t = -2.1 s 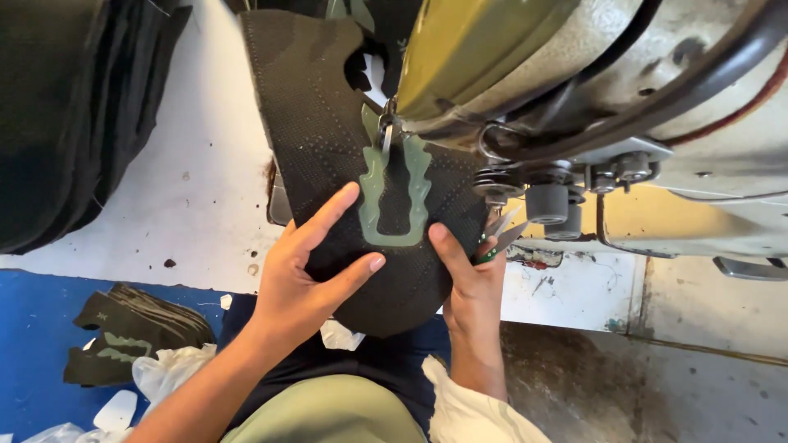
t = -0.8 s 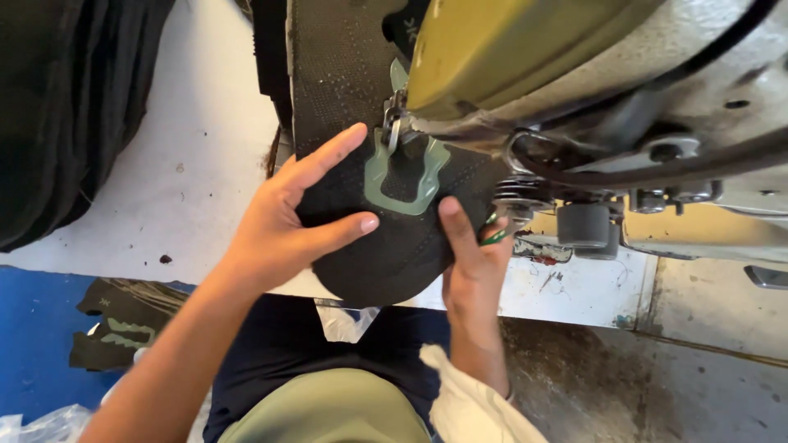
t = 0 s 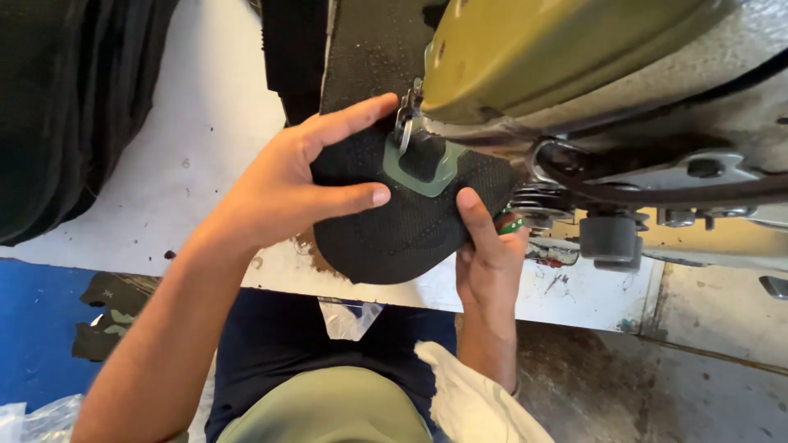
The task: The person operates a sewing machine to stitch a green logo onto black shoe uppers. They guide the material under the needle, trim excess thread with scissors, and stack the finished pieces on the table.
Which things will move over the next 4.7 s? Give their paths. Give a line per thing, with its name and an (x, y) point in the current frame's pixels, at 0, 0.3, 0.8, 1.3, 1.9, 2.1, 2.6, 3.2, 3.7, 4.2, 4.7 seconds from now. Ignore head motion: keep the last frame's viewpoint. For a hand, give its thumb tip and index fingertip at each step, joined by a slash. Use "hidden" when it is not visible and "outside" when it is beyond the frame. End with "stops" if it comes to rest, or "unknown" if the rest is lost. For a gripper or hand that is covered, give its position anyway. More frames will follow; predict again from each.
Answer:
black shoe upper with green logo: (412, 141) (397, 117) (413, 123) (453, 173) (441, 164) (438, 167) (430, 190) (406, 196) (425, 180) (408, 177) (415, 154)
green-handled thread snips: (511, 225) (515, 237) (522, 257) (529, 279) (463, 297) (446, 307) (470, 305) (500, 303) (582, 275) (488, 321) (560, 279)
left hand: (384, 197)/(386, 100) (410, 190)/(383, 100) (402, 164)/(399, 87) (366, 175)/(306, 102) (415, 217)/(372, 130) (407, 206)/(374, 107) (373, 178)/(404, 94) (368, 167)/(378, 106) (384, 175)/(371, 112) (385, 145)/(409, 96) (380, 126)/(380, 54)
right hand: (471, 196)/(476, 177) (535, 141)/(521, 125) (545, 175)/(531, 168) (478, 252)/(498, 251) (431, 271)/(430, 266) (411, 292)/(407, 291) (556, 241)/(529, 221) (461, 304)/(486, 259) (536, 263)/(545, 232) (438, 318)/(450, 283) (519, 272)/(537, 255)

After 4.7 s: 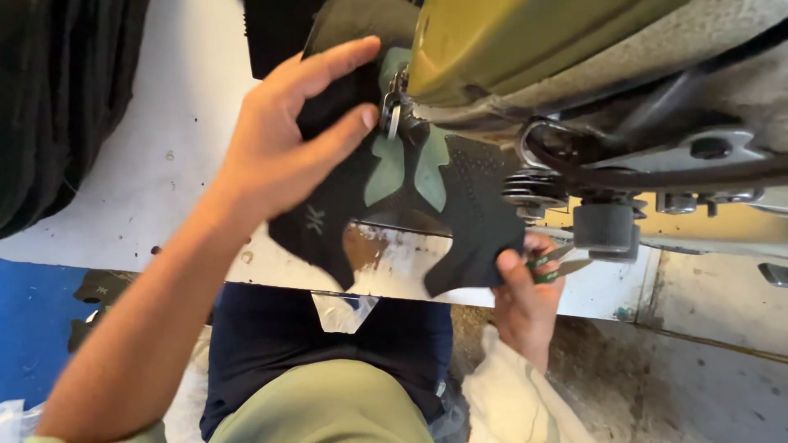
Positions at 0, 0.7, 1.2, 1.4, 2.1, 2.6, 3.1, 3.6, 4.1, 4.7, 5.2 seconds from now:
black shoe upper with green logo: (404, 141) (389, 106) (393, 73) (393, 60) (396, 45) stops
green-handled thread snips: (550, 263) (542, 260) hidden hidden hidden (523, 263) (453, 237) stops
small metal bobbin cover plate: hidden hidden (380, 134) (380, 134) (380, 134) (380, 134) (380, 134) (372, 117) (155, 42) (196, 189) (192, 199)
white plastic oil bottle: hidden hidden hidden hidden hidden hidden hidden hidden hidden (371, 318) (358, 270)
left hand: (366, 110)/(364, 35) (379, 78)/outside (384, 26)/outside (390, 13)/outside (395, 19)/outside (406, 140)/(381, 73) (370, 147)/(376, 109) (344, 121)/(356, 117) (159, 57)/(149, 55) (203, 200)/(201, 185) (199, 199)/(195, 188)
right hand: (511, 259)/(528, 242) (492, 259)/(511, 239) (708, 281)/(695, 285) (691, 292)/(682, 291) (654, 307)/(649, 294) (575, 296)/(582, 277) (513, 184)/(530, 167) (524, 144)/(520, 150) (530, 166)/(527, 173) (387, 323)/(335, 272) (390, 240)/(332, 231)

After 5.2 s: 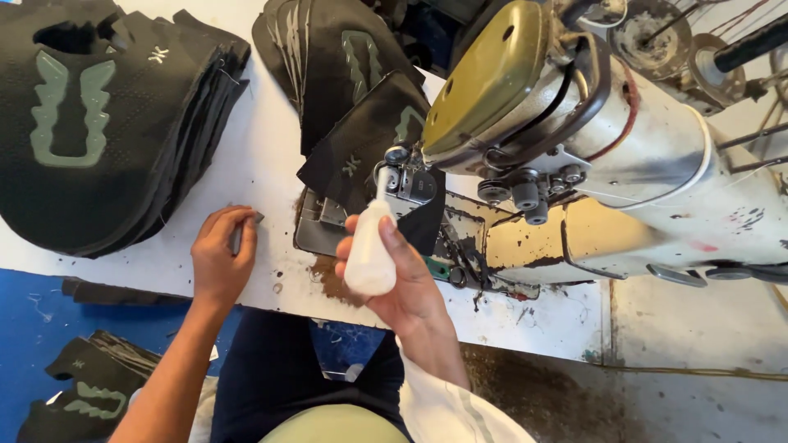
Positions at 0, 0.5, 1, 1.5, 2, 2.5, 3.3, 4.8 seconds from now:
green-handled thread snips: (437, 267) (437, 267) (437, 267) (437, 267) (437, 267) (434, 261) (410, 260) (414, 269)
small metal bobbin cover plate: (252, 217) (250, 211) (253, 207) (253, 211) (241, 220) (251, 215) (380, 165) (392, 172)
white plastic oil bottle: (372, 249) (384, 273) (383, 258) (414, 278) hidden hidden hidden hidden
left hand: (252, 220)/(250, 213) (248, 222)/(244, 197) (250, 219)/(250, 201) (251, 218)/(251, 204) (240, 225)/(240, 213) (256, 221)/(245, 205) (374, 161)/(384, 145) (420, 202)/(403, 153)
right hand: (393, 223)/(353, 228) (396, 252)/(362, 249) (400, 238)/(368, 236) (407, 273)/(403, 258) (505, 166)/(524, 168) (439, 255)/(457, 246) (416, 269)/(422, 255) (414, 280)/(418, 270)

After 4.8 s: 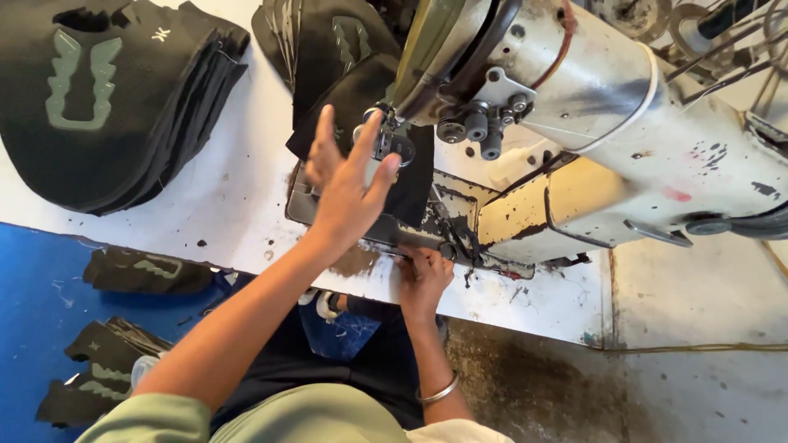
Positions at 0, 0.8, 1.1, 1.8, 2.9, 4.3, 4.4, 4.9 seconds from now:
black shoe upper with green logo: (84, 84) (84, 84) (84, 84) (100, 95) (373, 193) (375, 189) stops
green-handled thread snips: (400, 251) (407, 249) (419, 249) (396, 299) (442, 188) (446, 187) (444, 185) (441, 182)
left hand: (394, 166)/(377, 121) (397, 179)/(393, 126) (288, 157)/(251, 116) (92, 110)/(47, 76) (353, 206)/(337, 158) (353, 181)/(340, 136) (352, 183)/(340, 141) (353, 174)/(339, 129)
right hand: (399, 258)/(402, 248) (405, 255)/(407, 245) (416, 256)/(417, 247) (395, 305)/(390, 297) (410, 213)/(417, 186) (411, 206)/(418, 188) (413, 201)/(418, 185) (411, 196)/(415, 182)

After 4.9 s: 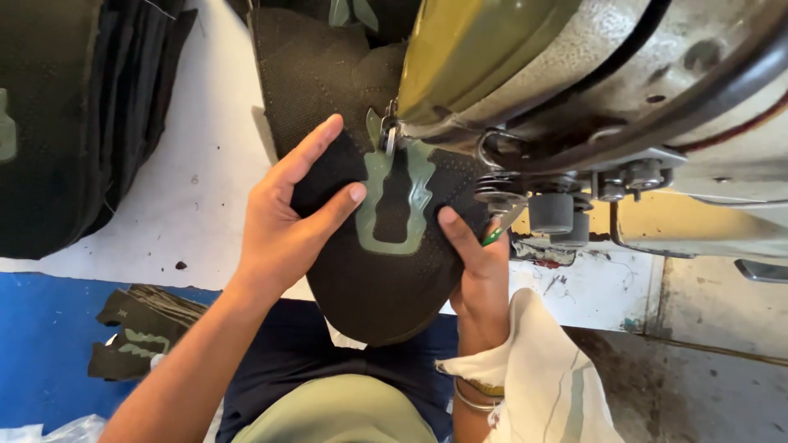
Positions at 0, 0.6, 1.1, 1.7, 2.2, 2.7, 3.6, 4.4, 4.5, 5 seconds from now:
black shoe upper with green logo: (353, 15) outside outside outside (283, 53) stops
black shoe upper with green logo: (388, 191) (391, 167) (391, 167) (391, 167) (392, 166) (392, 160) (390, 155) (401, 146) (391, 137) (398, 132)
green-handled thread snips: (500, 229) hidden hidden hidden (507, 208) hidden hidden hidden hidden hidden
left hand: (361, 190)/(338, 119) (333, 48)/(328, 57) (319, 10)/(331, 3) outside (391, 262)/(366, 202) (412, 254)/(364, 193) (391, 238)/(352, 174) (375, 218)/(352, 140) (382, 215)/(345, 143) (372, 193)/(349, 112)
right hand: (446, 214)/(450, 184) (489, 184)/(488, 194) (482, 208)/(484, 192) (489, 195)/(476, 181) (461, 198)/(469, 176) (471, 172)/(490, 151) (470, 172)/(479, 150) (480, 148)/(477, 129) (483, 138)/(481, 120) (494, 161)/(493, 152)

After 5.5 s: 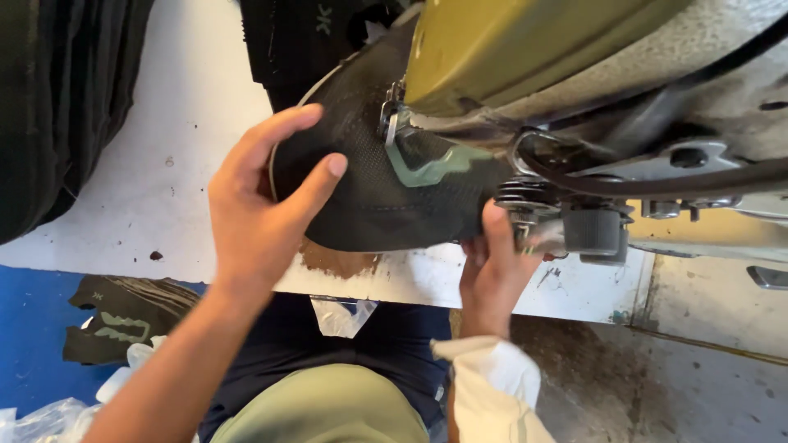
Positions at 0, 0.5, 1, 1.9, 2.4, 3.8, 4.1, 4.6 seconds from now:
black shoe upper with green logo: (314, 27) (314, 27) (314, 27) (314, 27) (314, 27) hidden outside hidden
black shoe upper with green logo: (431, 148) (423, 161) (425, 181) (403, 190) (396, 178) (397, 111) (401, 96) (418, 96)
green-handled thread snips: (532, 240) (469, 283) (456, 292) (498, 294) (516, 286) (540, 271) (505, 263) (455, 278)
smaller stack of black shoe uppers: (295, 37) (295, 37) (295, 37) (295, 37) (295, 37) hidden outside outside
left hand: (341, 170)/(323, 124) (401, 220)/(351, 145) (366, 187)/(391, 91) (360, 174)/(367, 114) (348, 156)/(344, 81) (372, 92)/(369, 11) (313, 85)/(309, 61) (338, 61)/(327, 5)
right hand: (489, 211)/(516, 209) (440, 254)/(452, 235) (430, 287)/(433, 268) (452, 283)/(467, 255) (470, 277)/(483, 271) (492, 256)/(503, 236) (517, 248)/(497, 243) (433, 261)/(436, 259)

